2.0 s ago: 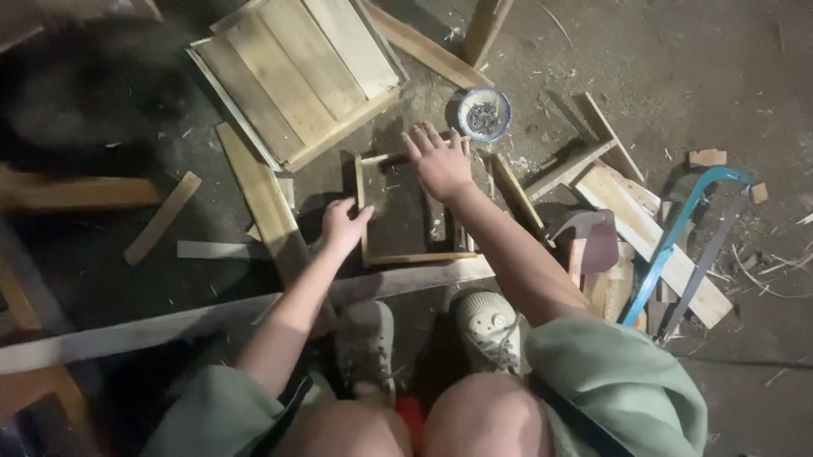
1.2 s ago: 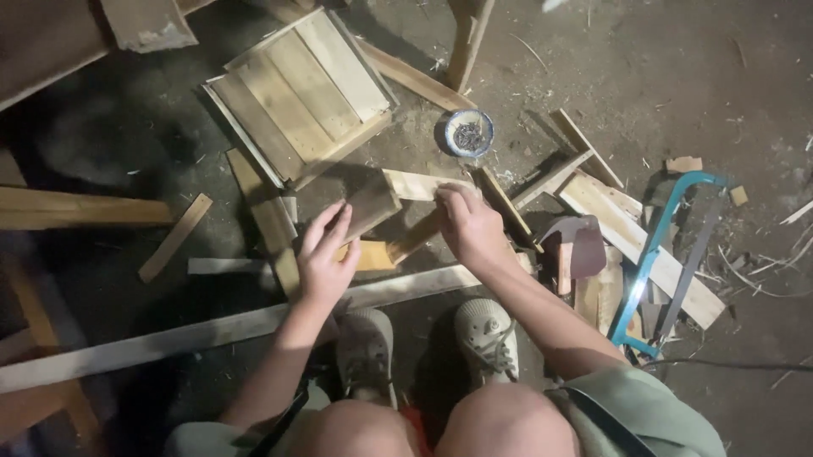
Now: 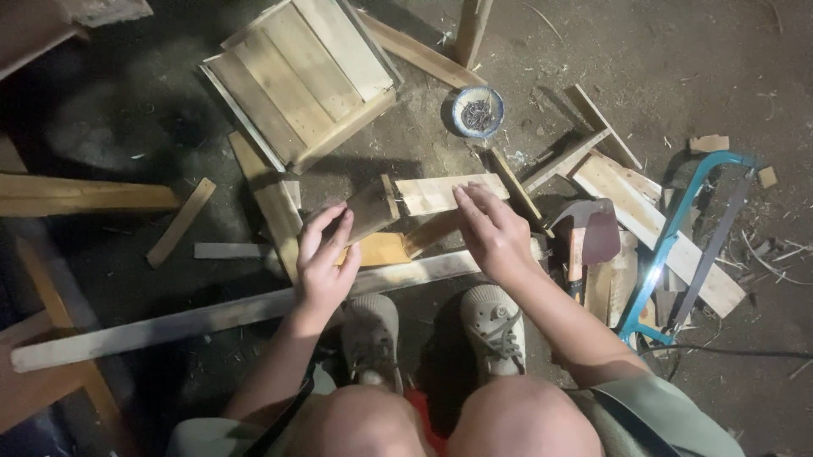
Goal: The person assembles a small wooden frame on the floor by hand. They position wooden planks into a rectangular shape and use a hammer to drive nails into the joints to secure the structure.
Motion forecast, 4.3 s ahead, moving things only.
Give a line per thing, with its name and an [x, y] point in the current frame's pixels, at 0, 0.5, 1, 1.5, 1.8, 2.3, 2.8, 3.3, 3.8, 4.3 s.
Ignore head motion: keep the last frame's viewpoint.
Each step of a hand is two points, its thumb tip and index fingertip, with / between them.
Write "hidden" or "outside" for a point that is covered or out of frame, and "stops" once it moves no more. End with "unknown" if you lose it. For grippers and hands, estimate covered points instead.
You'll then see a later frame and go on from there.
small rectangular wooden frame: [413, 220] [412, 219] [410, 219] [412, 224] [413, 226] [417, 226] [416, 227] [399, 230] [394, 230] [402, 238]
left hand: [355, 234]/[355, 212] [356, 235]/[358, 216] [351, 234]/[357, 217] [386, 241]/[367, 203] [403, 245]/[371, 190] [404, 247]/[376, 199] [405, 235]/[366, 182] [411, 234]/[374, 166] [418, 239]/[387, 169] [444, 251]/[441, 188]
right hand: [463, 208]/[455, 191] [462, 206]/[451, 190] [461, 208]/[452, 192] [441, 223]/[431, 208] [447, 221]/[434, 208] [446, 222]/[442, 215] [448, 223]/[443, 213] [445, 228]/[438, 217] [447, 233]/[437, 217] [454, 239]/[449, 225]

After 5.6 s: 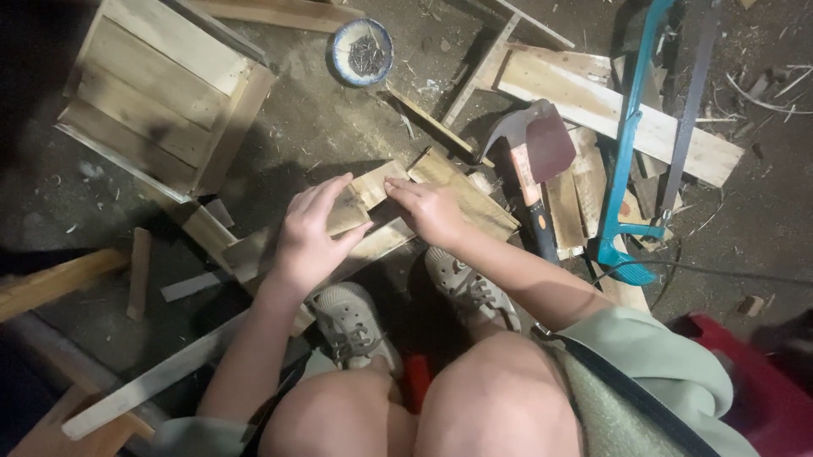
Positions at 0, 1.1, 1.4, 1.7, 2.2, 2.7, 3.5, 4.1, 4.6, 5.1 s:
left hand: [368, 228]/[350, 179] [369, 223]/[342, 185] [363, 219]/[333, 175] [367, 223]/[341, 179] [360, 229]/[335, 177] [363, 230]/[339, 183] [363, 223]/[337, 175] [364, 226]/[337, 177] stops
right hand: [404, 205]/[388, 190] [390, 204]/[377, 186] [381, 209]/[371, 181] [365, 206]/[344, 167] [368, 206]/[350, 174] stops

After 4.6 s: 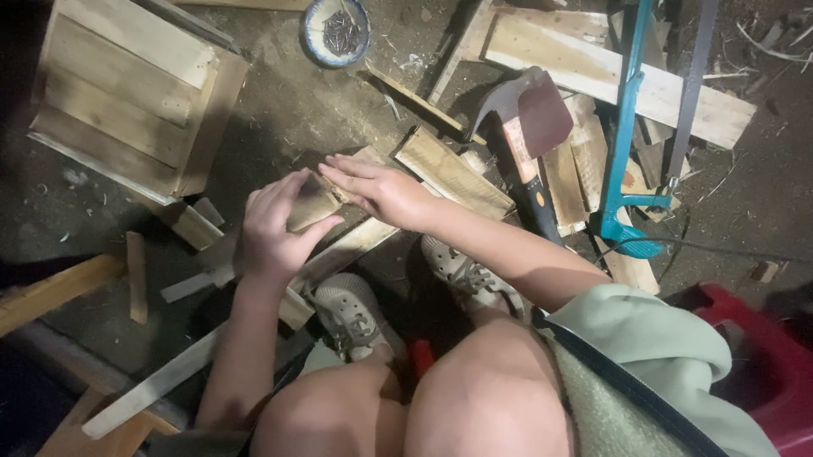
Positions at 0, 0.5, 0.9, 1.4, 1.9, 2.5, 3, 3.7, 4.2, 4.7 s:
small rectangular wooden frame: [314, 216] [315, 215] [316, 215] [315, 217] [317, 216] [311, 217] [303, 218] [298, 226] [302, 222] [301, 219]
claw hammer with orange and black handle: [520, 150] [520, 150] [520, 150] [520, 150] [520, 150] [521, 149] [530, 156] [398, 251] [422, 202] [412, 215]
left hand: [344, 220]/[307, 174] [344, 221]/[307, 175] [343, 220]/[308, 176] [353, 212]/[314, 170] [349, 200]/[314, 173] [339, 210]/[310, 156] [342, 210]/[312, 164] [344, 205]/[315, 169] [345, 205]/[311, 165] [342, 200]/[313, 159]
right hand: [349, 196]/[324, 168] [350, 197]/[323, 169] [349, 195]/[322, 169] [346, 197]/[323, 170] [347, 198]/[324, 168] [509, 180]/[543, 166] [524, 178]/[530, 172] [432, 264]/[435, 231] [445, 224]/[459, 218] [440, 239]/[452, 232]

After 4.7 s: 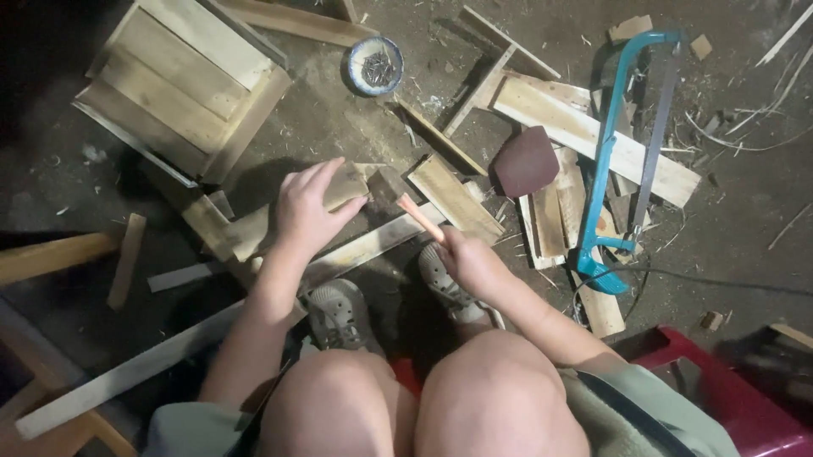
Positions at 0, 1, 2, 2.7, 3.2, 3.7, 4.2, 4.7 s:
small rectangular wooden frame: [320, 213] [310, 218] [309, 219] [310, 226] [311, 230] [313, 224] [317, 222] [320, 216]
claw hammer with orange and black handle: [423, 220] [431, 212] [427, 213] [415, 227] [424, 244] [421, 230] [456, 231] [493, 210]
left hand: [359, 202]/[342, 161] [367, 200]/[350, 158] [374, 201]/[349, 159] [359, 200]/[347, 160] [367, 194]/[354, 166] [371, 201]/[351, 158] [379, 202]/[359, 164] [370, 200]/[348, 166]
right hand: [437, 252]/[446, 248] [444, 241]/[446, 241] [441, 241]/[446, 242] [438, 255]/[437, 229] [443, 268]/[449, 248] [442, 261]/[447, 242] [454, 249]/[459, 237] [487, 240]/[481, 229]

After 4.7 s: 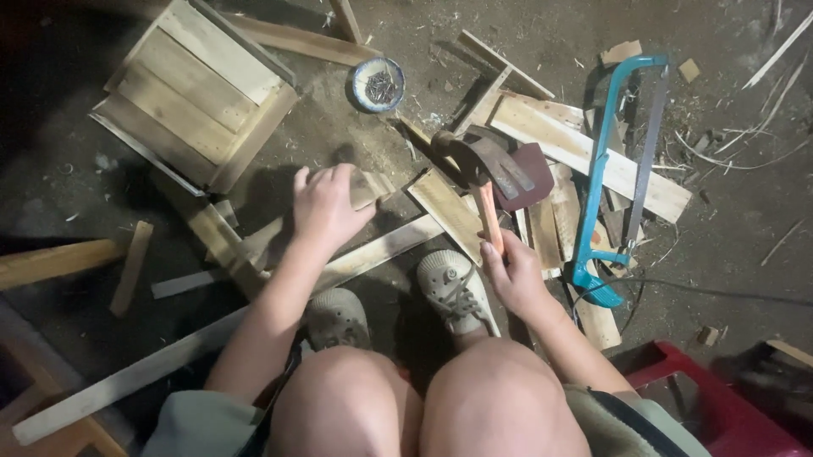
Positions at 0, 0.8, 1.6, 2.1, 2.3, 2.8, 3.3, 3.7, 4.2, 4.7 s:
small rectangular wooden frame: [324, 222] [338, 179] [335, 193] [363, 199] [363, 196] [368, 200] [334, 192] [304, 210] [303, 223] [301, 216]
claw hammer with orange and black handle: [489, 213] [490, 220] [484, 221] [430, 240] [427, 243] [424, 252] [457, 230] [456, 230] [447, 222] [420, 223]
left hand: [372, 207]/[351, 175] [318, 224]/[271, 173] [316, 226]/[276, 173] [344, 234]/[306, 186] [345, 231]/[308, 186] [351, 233]/[316, 186] [320, 225]/[282, 172] [366, 202]/[356, 152] [263, 287]/[195, 220] [220, 241]/[234, 237]
right hand: [483, 246]/[478, 235] [485, 252]/[479, 243] [480, 257]/[470, 250] [434, 274]/[438, 281] [434, 276]/[431, 265] [430, 278]/[424, 261] [455, 265]/[453, 276] [456, 266]/[456, 273] [449, 259]/[451, 266] [425, 256]/[437, 264]

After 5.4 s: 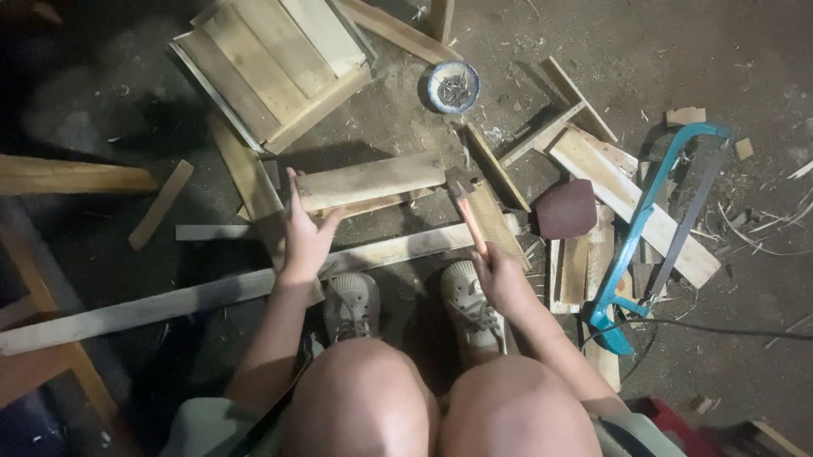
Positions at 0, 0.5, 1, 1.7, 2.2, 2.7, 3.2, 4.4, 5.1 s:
small rectangular wooden frame: [371, 185] [370, 188] [362, 186] [368, 192] [374, 181] [383, 175] [383, 179] [379, 177] [376, 178]
claw hammer with orange and black handle: [471, 223] [472, 224] [473, 227] [560, 208] [561, 215] stops
short wide wooden plank: [492, 227] [492, 227] [492, 227] [492, 227] [492, 227] [495, 214] [489, 214] [368, 138] [363, 138]
left hand: [339, 202]/[289, 167] [322, 215]/[293, 175] [312, 214]/[284, 173] [305, 184]/[296, 187] [318, 150]/[314, 156] [336, 198]/[320, 193] [344, 226]/[337, 220] [312, 169]/[305, 155] [316, 154]/[303, 136]
right hand: [474, 255]/[479, 263] [474, 255]/[481, 260] [473, 258]/[482, 266] [548, 234]/[558, 228] [558, 240]/[567, 242] [496, 259]/[514, 228] [494, 256]/[517, 221] [396, 154]/[385, 129] [398, 154]/[379, 120]

